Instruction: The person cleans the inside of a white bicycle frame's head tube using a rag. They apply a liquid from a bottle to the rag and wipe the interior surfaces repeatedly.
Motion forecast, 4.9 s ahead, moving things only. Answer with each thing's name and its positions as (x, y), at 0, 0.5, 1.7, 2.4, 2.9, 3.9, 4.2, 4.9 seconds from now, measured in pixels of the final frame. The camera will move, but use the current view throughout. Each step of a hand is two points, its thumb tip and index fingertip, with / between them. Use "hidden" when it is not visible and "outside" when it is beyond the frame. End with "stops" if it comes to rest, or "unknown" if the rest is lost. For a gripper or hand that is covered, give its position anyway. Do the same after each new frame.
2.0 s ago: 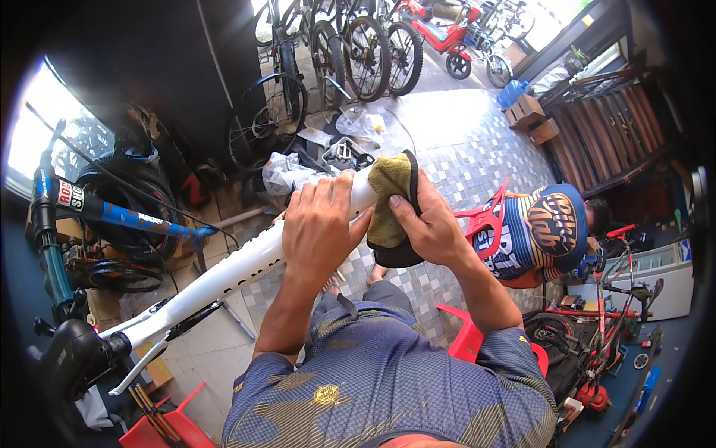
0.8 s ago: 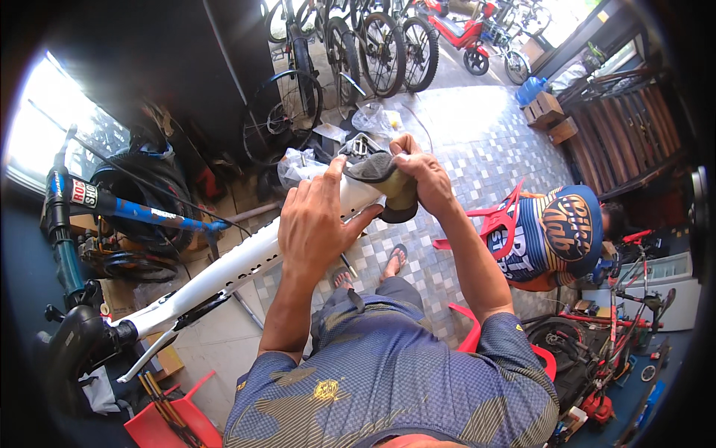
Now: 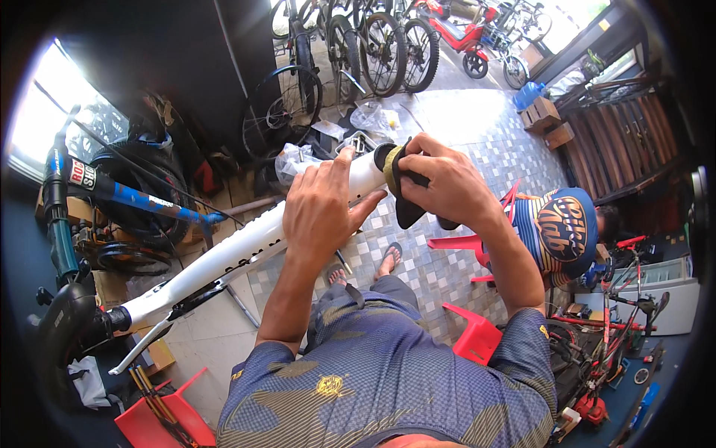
olive-green and grey rag: (403, 185) (399, 202) (440, 197) (399, 196) (434, 215) (442, 161) (429, 142) (382, 166)
left hand: (382, 195)/(349, 148) (377, 196)/(348, 147) (377, 191)/(343, 148) (378, 191)/(343, 147) (377, 191)/(343, 151) (396, 205)/(363, 179) (399, 214)/(369, 188) (311, 185)/(279, 177)
right hand: (407, 183)/(402, 169) (393, 177)/(399, 168) (443, 167)/(436, 152) (408, 167)/(404, 164) (449, 175)/(420, 165) (459, 156)/(453, 150) (443, 138)/(435, 134) (391, 172)/(377, 156)

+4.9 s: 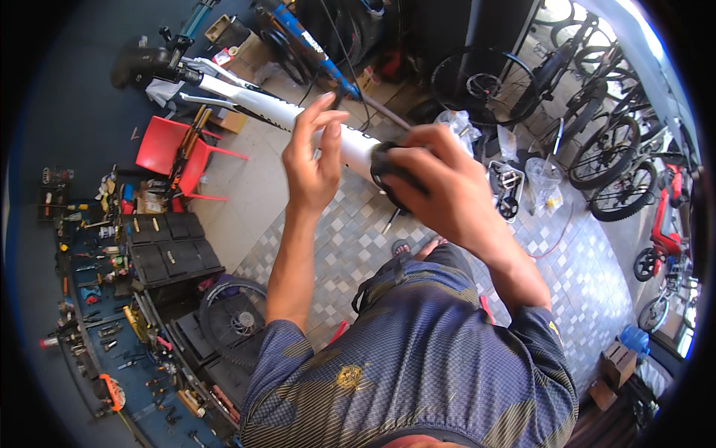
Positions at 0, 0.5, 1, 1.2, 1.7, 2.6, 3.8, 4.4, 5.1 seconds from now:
olive-green and grey rag: (397, 174) (512, 186) (412, 140) (428, 187) (396, 132) (406, 166) (430, 198) (413, 155) (408, 145)
left hand: (338, 124)/(327, 97) (357, 87)/(362, 77) (368, 85)/(376, 90) (362, 81)/(371, 86) (367, 77)/(373, 81) (371, 77)/(377, 84) (369, 161)/(370, 116) (406, 177)/(382, 121) (401, 173)/(391, 124)
right hand: (400, 186)/(401, 162) (522, 172)/(538, 149) (408, 146)/(409, 149) (445, 157)/(441, 161) (406, 99)/(398, 116) (406, 164)/(424, 164) (432, 192)/(438, 182) (411, 161)/(416, 147) (413, 148)/(415, 150)

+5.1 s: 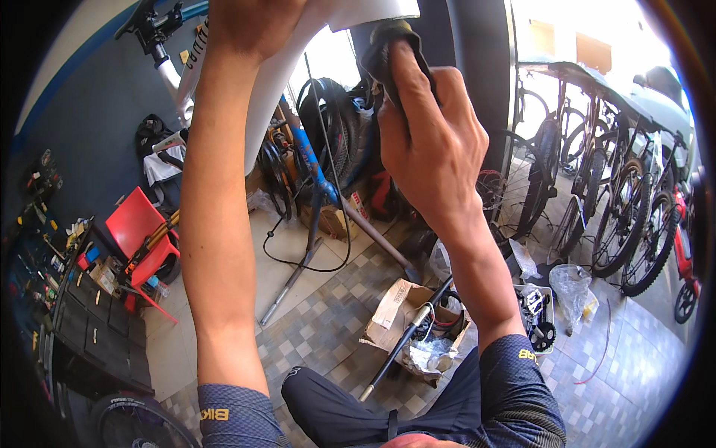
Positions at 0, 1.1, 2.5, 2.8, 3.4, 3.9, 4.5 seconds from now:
olive-green and grey rag: (386, 58) (412, 174) (355, 58) (365, 160) (357, 160) (356, 179) (356, 167)
right hand: (401, 99)/(398, 43) (407, 114)/(399, 71) (359, 87)/(372, 27) (348, 89)/(334, 46) (350, 84)/(340, 38) (359, 61)/(364, 9) (368, 62)/(367, 13)

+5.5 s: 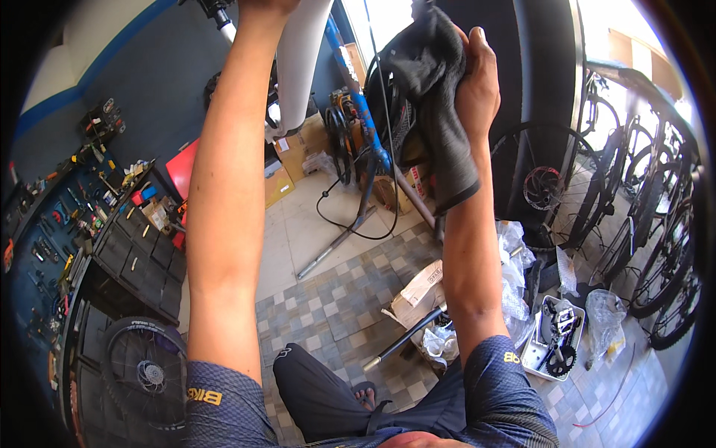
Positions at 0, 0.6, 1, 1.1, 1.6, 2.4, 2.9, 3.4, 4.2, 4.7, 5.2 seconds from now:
olive-green and grey rag: (433, 95) (368, 44) (350, 58) (349, 56) (334, 83) (412, 122) (416, 96) (401, 96) (386, 75) (402, 130) (393, 115)
right hand: (479, 29)/(428, 17) (378, 28)/(380, 8) outside outside outside (399, 56)/(375, 49) (351, 20)/(339, 27) (336, 24)/(328, 35) outside (386, 25)/(383, 26) outside/(336, 32)

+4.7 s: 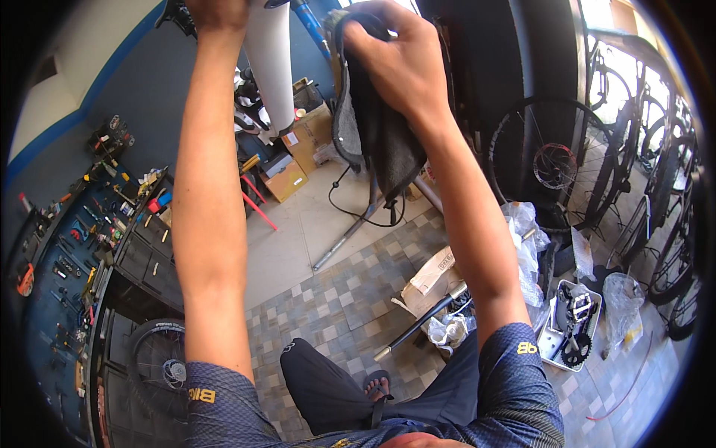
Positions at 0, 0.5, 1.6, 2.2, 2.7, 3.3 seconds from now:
olive-green and grey rag: (375, 123) (367, 108) (384, 190) (379, 180) (347, 111) (333, 130)
left hand: outside outside (349, 128)/(329, 86) (341, 134)/(336, 124) unknown
right hand: (338, 19)/(341, 19) (296, 0)/(298, 34) (369, 133)/(381, 119) (383, 101)/(373, 93) (337, 30)/outside (315, 30)/(324, 2)

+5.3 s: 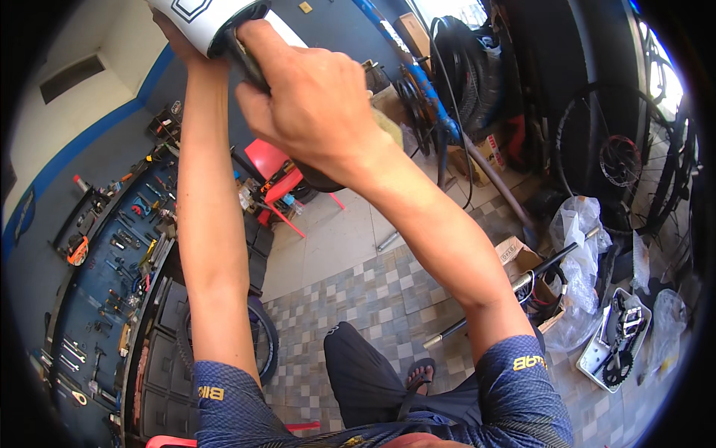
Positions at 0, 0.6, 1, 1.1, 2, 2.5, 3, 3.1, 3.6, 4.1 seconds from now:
olive-green and grey rag: (324, 168) (371, 118) (352, 131) (336, 118) (325, 129) (318, 123) (391, 121) (402, 146) (451, 198) (410, 197)
left hand: outside (163, 5)/outside (160, 4)/outside outside outside outside outside outside (431, 187)/(418, 171) (369, 157)/(373, 171)
right hand: (264, 73)/(256, 44) (373, 34)/(332, 48) (300, 46)/(307, 34) (283, 22)/(295, 6) (279, 25)/(266, 39) outside/(273, 9) (379, 38)/(321, 50) (413, 67)/(348, 70) (452, 140)/(393, 121) (483, 162)/(483, 141)

